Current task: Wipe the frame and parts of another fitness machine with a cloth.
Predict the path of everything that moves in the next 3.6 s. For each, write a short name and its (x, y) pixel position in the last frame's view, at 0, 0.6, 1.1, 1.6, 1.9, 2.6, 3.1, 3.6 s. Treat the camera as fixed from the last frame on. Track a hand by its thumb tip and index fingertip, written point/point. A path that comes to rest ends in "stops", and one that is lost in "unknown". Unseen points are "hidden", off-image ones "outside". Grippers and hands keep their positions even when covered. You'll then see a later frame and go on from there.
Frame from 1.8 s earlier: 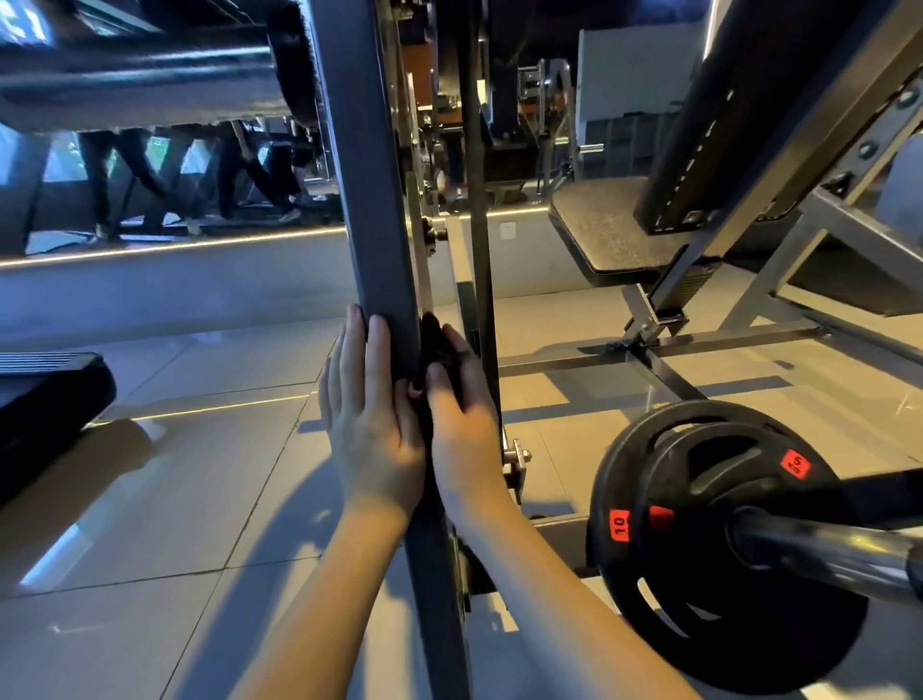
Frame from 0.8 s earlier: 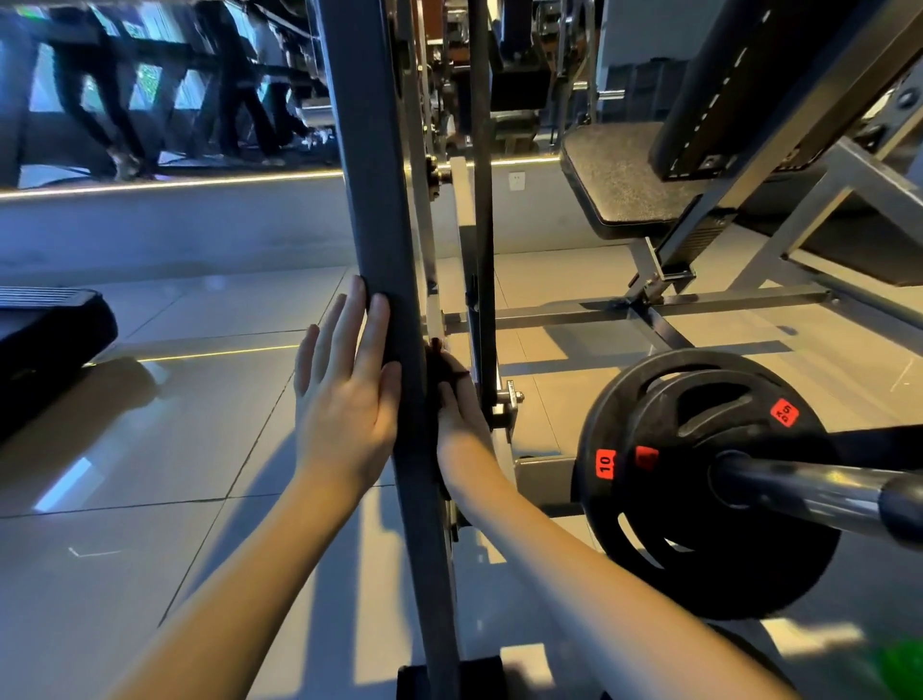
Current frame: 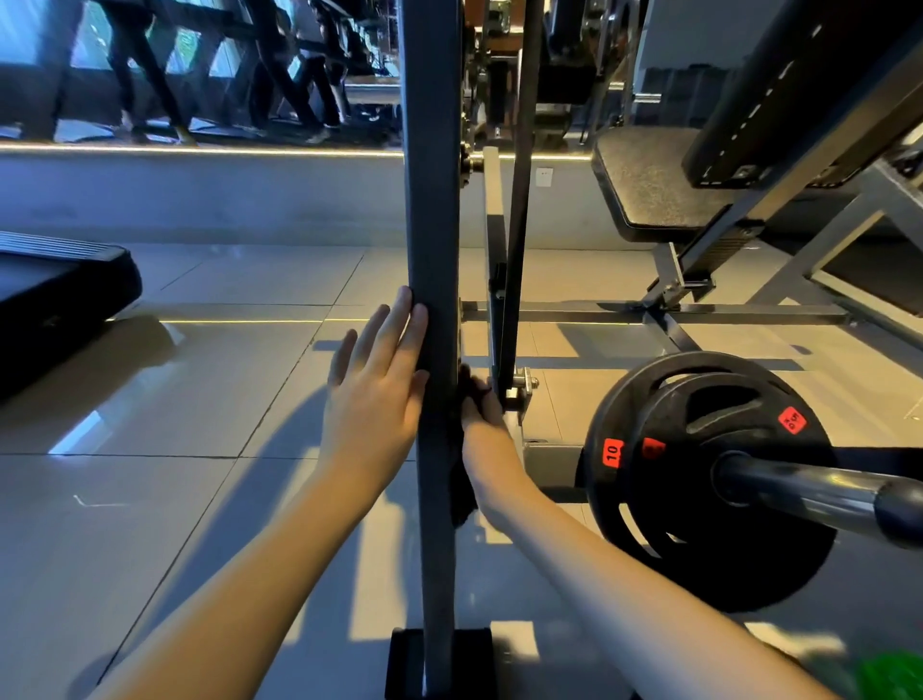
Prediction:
dark reddish-brown cloth: (464, 411) (460, 422) (455, 452) (439, 477) (444, 489) (458, 388) (456, 333) (437, 275)
left hand: (418, 370)/(416, 302) (409, 415)/(409, 348) (403, 418)/(406, 358) (405, 421)/(410, 358) (405, 418)/(407, 360) (411, 350)/(417, 309) (421, 295)/(445, 311) (418, 235)/(474, 250)
right hand: (462, 388)/(454, 370) (450, 419)/(455, 382) (439, 485)/(441, 435) (447, 492)/(428, 473) (447, 513)/(424, 502) (448, 391)/(462, 349) (449, 341)/(455, 308) (443, 291)/(460, 246)

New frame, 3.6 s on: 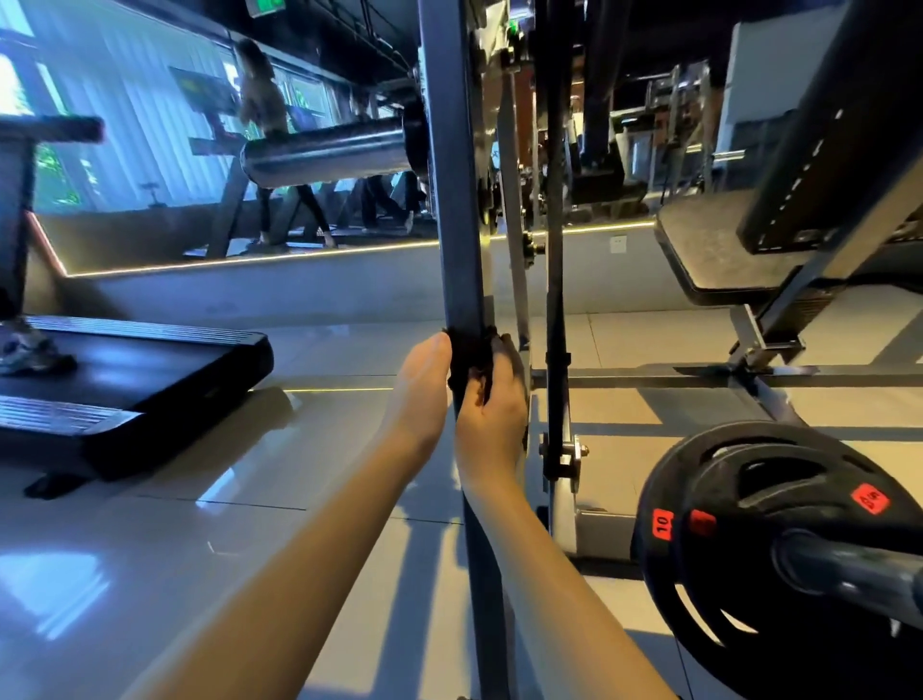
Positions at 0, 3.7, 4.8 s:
dark reddish-brown cloth: (473, 361) outside (337, 137)
left hand: (449, 337)/(488, 345) (325, 34)/(370, 77) (254, 137)/(297, 137)
right hand: (477, 373)/(491, 337) (431, 45)/outside (317, 128)/(349, 149)

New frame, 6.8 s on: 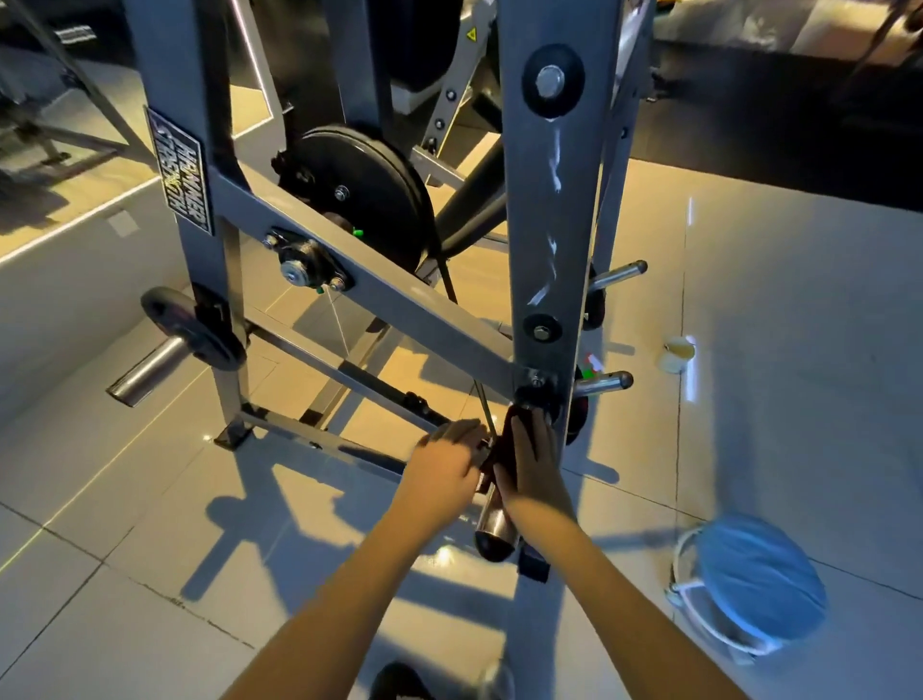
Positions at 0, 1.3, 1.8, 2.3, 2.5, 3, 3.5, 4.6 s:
dark reddish-brown cloth: (512, 440) (528, 441) (530, 439) (529, 465) (493, 449) (450, 296) (440, 289) (422, 293)
left hand: (474, 450)/(485, 421) (452, 371)/(479, 342) (451, 371)/(476, 343) (445, 374)/(473, 348) (432, 364)/(460, 332) (372, 300)/(381, 259) (374, 293)/(381, 251) (380, 291)/(386, 254)
right hand: (496, 459)/(519, 407) (496, 437)/(556, 422) (499, 441)/(553, 419) (506, 481)/(538, 449) (479, 431)/(500, 407) (432, 286)/(452, 288) (432, 288)/(441, 279) (422, 283)/(423, 273)

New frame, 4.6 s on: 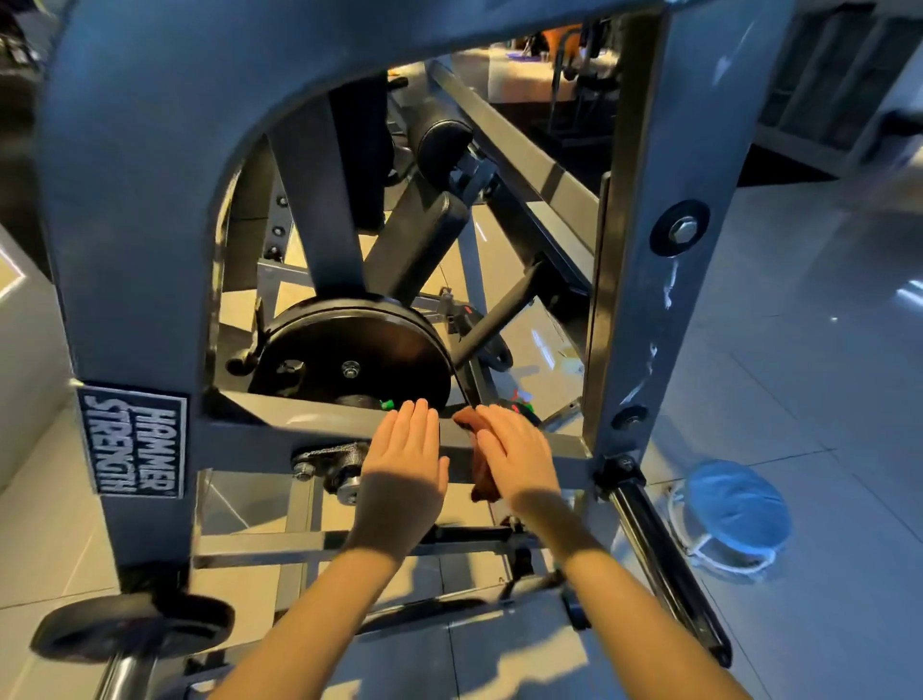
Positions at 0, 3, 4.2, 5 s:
dark reddish-brown cloth: (483, 437) (342, 414) (316, 419) (304, 418)
left hand: (440, 458)/(427, 415) (269, 463)/(252, 409) (224, 478)/(169, 385) (227, 476)/(174, 385)
right hand: (483, 428)/(467, 414) (333, 433)/(329, 407) (316, 420)/(306, 397) (287, 431)/(286, 401)

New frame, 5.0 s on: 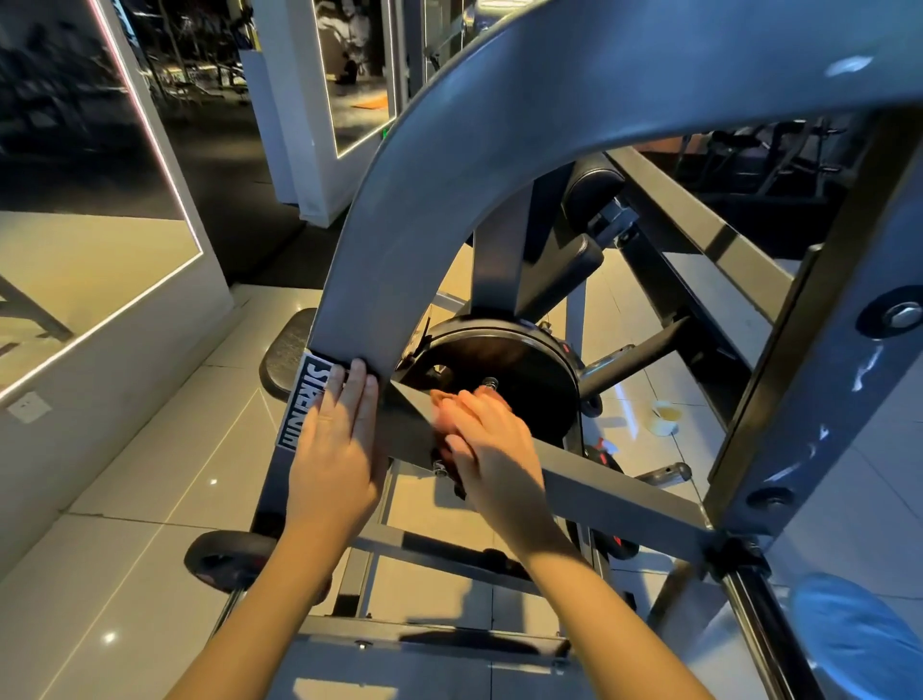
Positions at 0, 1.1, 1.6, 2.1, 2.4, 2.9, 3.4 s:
dark reddish-brown cloth: (456, 421) (545, 458) (625, 495) (665, 502) (704, 526) (779, 477) (809, 456)
left hand: (377, 457)/(365, 370) (505, 467)/(478, 461) (548, 506)/(547, 470) (576, 510)/(571, 470) (616, 507)/(606, 482) (774, 479)/(781, 408) (800, 470)/(797, 405)
right hand: (446, 430)/(439, 403) (534, 470)/(514, 446) (606, 504)/(608, 477) (642, 508)/(648, 473) (676, 555)/(691, 507) (723, 500)/(812, 460) (787, 464)/(808, 433)

